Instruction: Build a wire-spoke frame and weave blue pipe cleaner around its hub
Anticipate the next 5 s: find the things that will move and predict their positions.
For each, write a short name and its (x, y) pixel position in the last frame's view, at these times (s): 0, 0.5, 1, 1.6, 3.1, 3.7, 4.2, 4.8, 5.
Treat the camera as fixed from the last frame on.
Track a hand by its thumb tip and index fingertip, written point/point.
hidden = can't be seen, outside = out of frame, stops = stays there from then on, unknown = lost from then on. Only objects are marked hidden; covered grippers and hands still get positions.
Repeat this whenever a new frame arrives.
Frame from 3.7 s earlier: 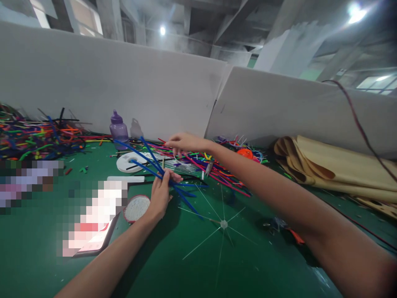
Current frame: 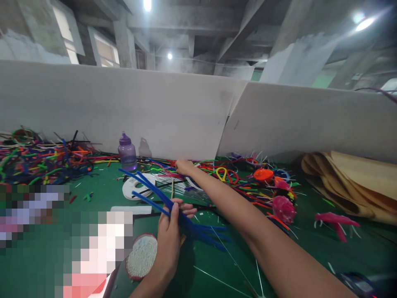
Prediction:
bundle of blue pipe cleaners: (174, 209) (173, 210) (174, 211) (171, 214) (177, 219) stops
pair of blue pipe cleaners: hidden hidden (171, 141) (183, 199) hidden hidden hidden hidden hidden
tangle of multicolored pipe cleaners: (203, 171) (203, 171) (203, 171) (203, 171) (203, 171) (203, 171) (203, 171) (205, 173) (208, 153)
left hand: (177, 202)/(181, 200) (177, 202)/(181, 201) (177, 203)/(180, 200) (175, 203)/(174, 196) (179, 203)/(179, 199) stops

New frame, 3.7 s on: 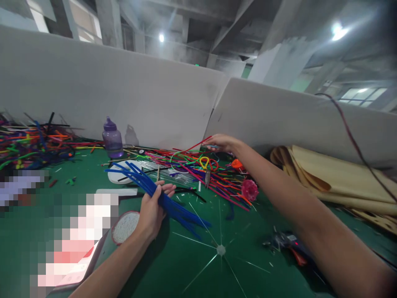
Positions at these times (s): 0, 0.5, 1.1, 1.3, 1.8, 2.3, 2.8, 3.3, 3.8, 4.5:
bundle of blue pipe cleaners: (159, 195) (156, 199) (157, 198) (157, 198) (157, 200) (155, 200) (156, 198) (155, 199) (151, 199) (154, 93)
light blue pipe cleaner: hidden hidden hidden hidden hidden hidden (208, 128) (228, 87) (147, 176) (139, 55)
tangle of multicolored pipe cleaners: (187, 160) (187, 160) (189, 160) (192, 141) (187, 155) (186, 162) stops
red pipe cleaner: hidden hidden hidden hidden hidden hidden hidden (209, 136) (197, 136) (179, 136)
left hand: (162, 185)/(163, 181) (161, 186)/(162, 182) (162, 186)/(163, 181) (162, 186)/(163, 182) (162, 186)/(163, 182) (163, 186)/(163, 182) (162, 186)/(163, 182) (161, 185)/(162, 181) (162, 184)/(163, 177) (154, 182)/(160, 176)
right hand: (203, 144)/(202, 146) (189, 167)/(190, 168) (193, 161)/(193, 158) (198, 145)/(199, 144) (196, 144)/(194, 143) (196, 168)/(195, 164) (207, 127)/(205, 126) (209, 87)/(207, 88) (143, 193)/(151, 180) (146, 87)/(147, 96)

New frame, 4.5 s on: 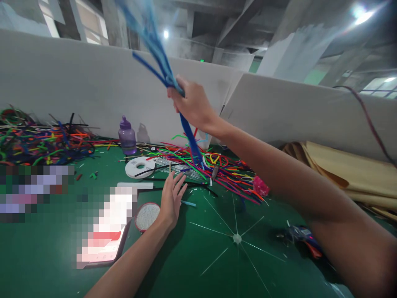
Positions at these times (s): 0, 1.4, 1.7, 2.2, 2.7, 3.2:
bundle of blue pipe cleaners: (177, 93) (187, 188) (181, 180) stops
red pipe cleaner: (195, 132) (220, 205) (217, 190) (213, 210) (210, 200) (207, 194)
left hand: (171, 176)/(175, 171) (189, 184)/(195, 201) (180, 181)/(187, 194) (175, 179)/(183, 192) stops
right hand: (167, 87)/(167, 95) (196, 198)/(195, 194) (191, 170)/(191, 166) (177, 184)/(179, 180) (181, 168)/(186, 172) (205, 164)/(201, 164)

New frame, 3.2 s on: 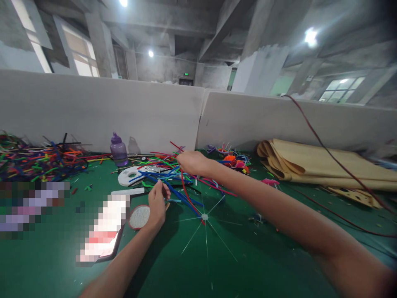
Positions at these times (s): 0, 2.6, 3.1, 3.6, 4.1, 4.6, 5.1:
wire-spoke frame with white hub: (204, 217) (204, 217) (204, 217) (204, 217) (210, 220) (200, 211) (196, 209)
single blue pipe cleaner: hidden (220, 186) (261, 205) (331, 253) (340, 241) (222, 227) (222, 212)
red pipe cleaner: (185, 189) (194, 196) stops
right hand: (183, 166)/(181, 166) (226, 188)/(214, 182) (268, 202)/(260, 192) (296, 230)/(293, 227) (298, 212)/(294, 200) (217, 217)/(212, 203) (223, 217)/(220, 199)

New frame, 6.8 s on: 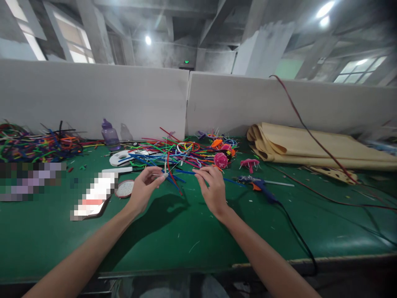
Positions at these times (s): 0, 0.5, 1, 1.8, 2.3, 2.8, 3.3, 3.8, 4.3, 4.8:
wire-spoke frame with white hub: (166, 175) (171, 184) (174, 186) (172, 184) (173, 185) (173, 185) (175, 188) (174, 187) (174, 191) (174, 192)
single blue pipe cleaner: (202, 175) (198, 181) (201, 185) (201, 184) (201, 185) (202, 185) (204, 187) (203, 188) (197, 173) (198, 178)
left hand: (164, 177)/(161, 170) (171, 188)/(171, 182) (172, 189)/(175, 184) (170, 188)/(173, 182) (171, 187)/(173, 185) (171, 188)/(174, 178) (174, 193)/(178, 181) (174, 191)/(178, 183) (174, 193)/(179, 188) (174, 194)/(176, 190)
right hand: (198, 175)/(193, 171) (196, 183)/(185, 178) (194, 184)/(184, 181) (192, 185)/(184, 180) (191, 186)/(182, 183) (191, 185)/(182, 182) (192, 184)/(183, 183) (191, 184)/(181, 182) (200, 173)/(195, 172) (203, 177)/(197, 176)

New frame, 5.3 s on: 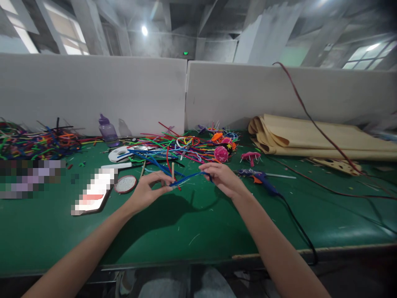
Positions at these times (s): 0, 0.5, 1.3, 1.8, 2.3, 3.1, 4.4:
wire-spoke frame with white hub: (171, 185) (163, 171) (164, 172) (168, 176) (170, 176) (170, 174) (175, 178)
single blue pipe cleaner: (195, 175) (183, 168) (174, 176) (175, 180) (174, 180) (175, 179) (190, 185)
left hand: (172, 188)/(174, 182) (161, 174)/(159, 164) (162, 174)/(161, 166) (166, 178)/(164, 173) (168, 177)/(167, 173) (167, 178)/(168, 174) (172, 180)/(173, 179)
right hand: (204, 171)/(200, 168) (193, 172)/(189, 172) (176, 186)/(175, 177) (179, 183)/(177, 188) (177, 186)/(175, 189) (176, 184)/(174, 180) (178, 181)/(173, 176)

